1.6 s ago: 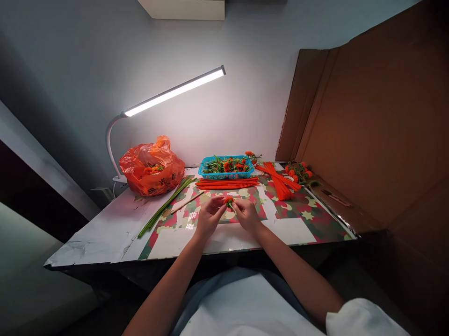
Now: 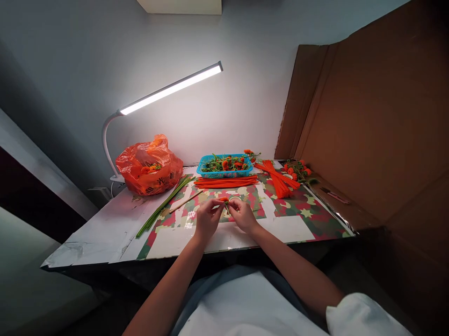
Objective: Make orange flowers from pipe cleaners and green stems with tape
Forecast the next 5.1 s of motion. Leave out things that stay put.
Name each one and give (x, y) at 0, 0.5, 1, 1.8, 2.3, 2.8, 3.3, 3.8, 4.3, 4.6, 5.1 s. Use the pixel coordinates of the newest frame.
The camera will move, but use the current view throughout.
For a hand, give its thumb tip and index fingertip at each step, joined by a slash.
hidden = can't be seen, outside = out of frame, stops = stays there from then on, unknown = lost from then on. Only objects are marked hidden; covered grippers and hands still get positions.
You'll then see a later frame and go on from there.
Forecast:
orange pipe-cleaner flower: (224, 201) (224, 200) (224, 202) (224, 203) (223, 202) (140, 150) hidden hidden hidden hidden hidden
roll of green floral tape: hidden (238, 206) (237, 207) (239, 208) (237, 207) (234, 202) (234, 202) (237, 201) (242, 196) (258, 195) hidden
left hand: (225, 205)/(224, 205) (225, 205)/(226, 205) (222, 203)/(222, 196) (227, 209)/(221, 199) (223, 205)/(223, 198) (139, 158)/(143, 152) (157, 157)/(159, 154) (232, 207)/(236, 205) (219, 191)/(223, 183) (223, 184)/(225, 183) (219, 172)/(222, 175)
right hand: (227, 205)/(227, 210) (229, 205)/(229, 206) (231, 204)/(229, 207) (229, 206)/(225, 201) (230, 206)/(226, 201) (235, 203)/(230, 202) (237, 201)/(233, 200) (246, 215)/(245, 213) (246, 203)/(244, 202) (257, 201)/(260, 202) (251, 190)/(251, 190)

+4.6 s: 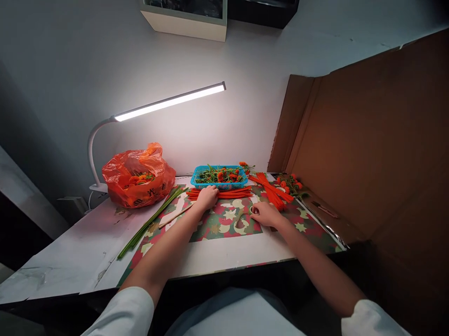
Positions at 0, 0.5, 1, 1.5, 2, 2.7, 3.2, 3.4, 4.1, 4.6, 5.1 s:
orange pipe cleaner: hidden (231, 179) (238, 182) (222, 213) (156, 192) (183, 199) (178, 208) (136, 224) (180, 236) (177, 239) (177, 239)
orange pipe cleaner: hidden (232, 181) (239, 184) (224, 218) (273, 177) (266, 190) (257, 188) (253, 201) (259, 223) stops
orange pipe cleaner: hidden hidden hidden (212, 224) (212, 224) (226, 194) hidden hidden hidden hidden hidden
left hand: (218, 197)/(219, 195) (215, 184)/(217, 187) (219, 192)/(222, 194) (234, 168)/(232, 173) (210, 176)/(210, 173) (211, 198)/(210, 201) (209, 195)/(207, 196) (199, 209)/(199, 212) (219, 207)/(219, 208) stops
right hand: (252, 215)/(255, 216) (247, 204)/(247, 204) (243, 174)/(237, 180) (221, 176)/(221, 188) (251, 157)/(246, 160) (240, 191)/(239, 190) (242, 186)/(238, 188) (232, 202)/(232, 208) (224, 207)/(226, 213) stops

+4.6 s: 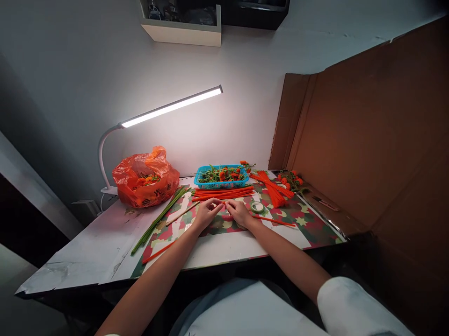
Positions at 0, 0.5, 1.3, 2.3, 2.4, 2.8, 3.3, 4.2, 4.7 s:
orange pipe cleaner: (182, 235) (183, 235) (186, 225) (190, 216) (190, 217) (186, 231) (187, 226) (189, 219) (194, 206)
orange pipe cleaner: (262, 218) (260, 218) (261, 209) (262, 217) (261, 218) (257, 209) (258, 215) stops
left hand: (223, 205)/(222, 206) (224, 205)/(222, 207) (224, 207)/(221, 211) (225, 213)/(225, 216) (225, 213)/(225, 216) (227, 210)/(223, 217) (225, 212)/(225, 214) (222, 211)/(225, 211) (221, 211)/(222, 214)
right hand: (226, 204)/(228, 211) (225, 204)/(226, 209) (225, 209)/(227, 212) (227, 211)/(231, 213) (226, 211)/(230, 213) (230, 211)/(228, 214) (228, 211)/(231, 213) (232, 212)/(236, 213) (234, 208)/(239, 208)

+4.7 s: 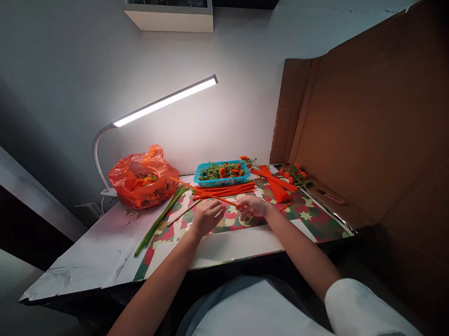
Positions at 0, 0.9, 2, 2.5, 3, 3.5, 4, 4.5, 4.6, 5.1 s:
orange pipe cleaner: (194, 204) (193, 214) (192, 216) (190, 218) (189, 225) (188, 216) (188, 213) stops
orange pipe cleaner: (262, 210) (267, 216) (274, 222) (273, 221) (269, 217) (268, 214) (269, 215) (269, 216) stops
right hand: (236, 206)/(241, 205) (231, 214)/(239, 214) (230, 211)/(233, 211) (227, 209)/(232, 209) (228, 204)/(228, 207) (228, 206)/(229, 208) (230, 209)/(232, 210) (232, 210)/(236, 209) (232, 209)/(235, 209) (233, 212)/(239, 209)

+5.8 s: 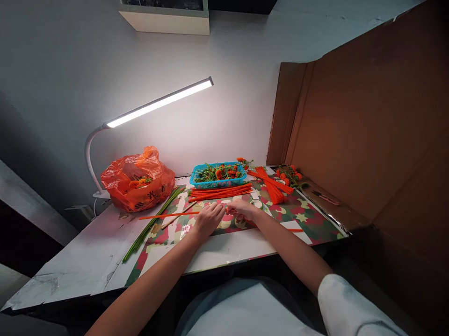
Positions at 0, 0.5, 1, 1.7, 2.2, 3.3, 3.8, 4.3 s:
orange pipe cleaner: (265, 222) (265, 222) (265, 223) (265, 223) (264, 223) (256, 201) (261, 210) (261, 211)

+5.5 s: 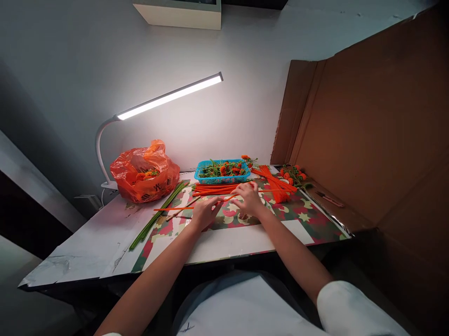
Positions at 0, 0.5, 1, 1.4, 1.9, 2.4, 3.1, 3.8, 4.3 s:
orange pipe cleaner: (189, 208) (189, 207) (188, 211) (189, 213) (188, 212) (188, 211) (224, 187) (229, 202) (225, 199)
orange pipe cleaner: (258, 191) (257, 198) (257, 198) (257, 198) (256, 198) (257, 198) (277, 171) (283, 204) (291, 189)
left hand: (222, 203)/(223, 202) (224, 205)/(223, 208) (221, 207)/(221, 209) (219, 209)/(221, 211) (224, 206)/(222, 211) (222, 205)/(222, 209) (202, 194)/(201, 200) (209, 197)/(210, 197) (190, 205)/(185, 208)
right hand: (232, 197)/(232, 195) (226, 204)/(226, 209) (226, 204)/(225, 209) (225, 205)/(224, 209) (226, 203)/(227, 209) (227, 202)/(226, 207) (266, 178)/(257, 177) (219, 206)/(212, 201) (224, 201)/(222, 204)

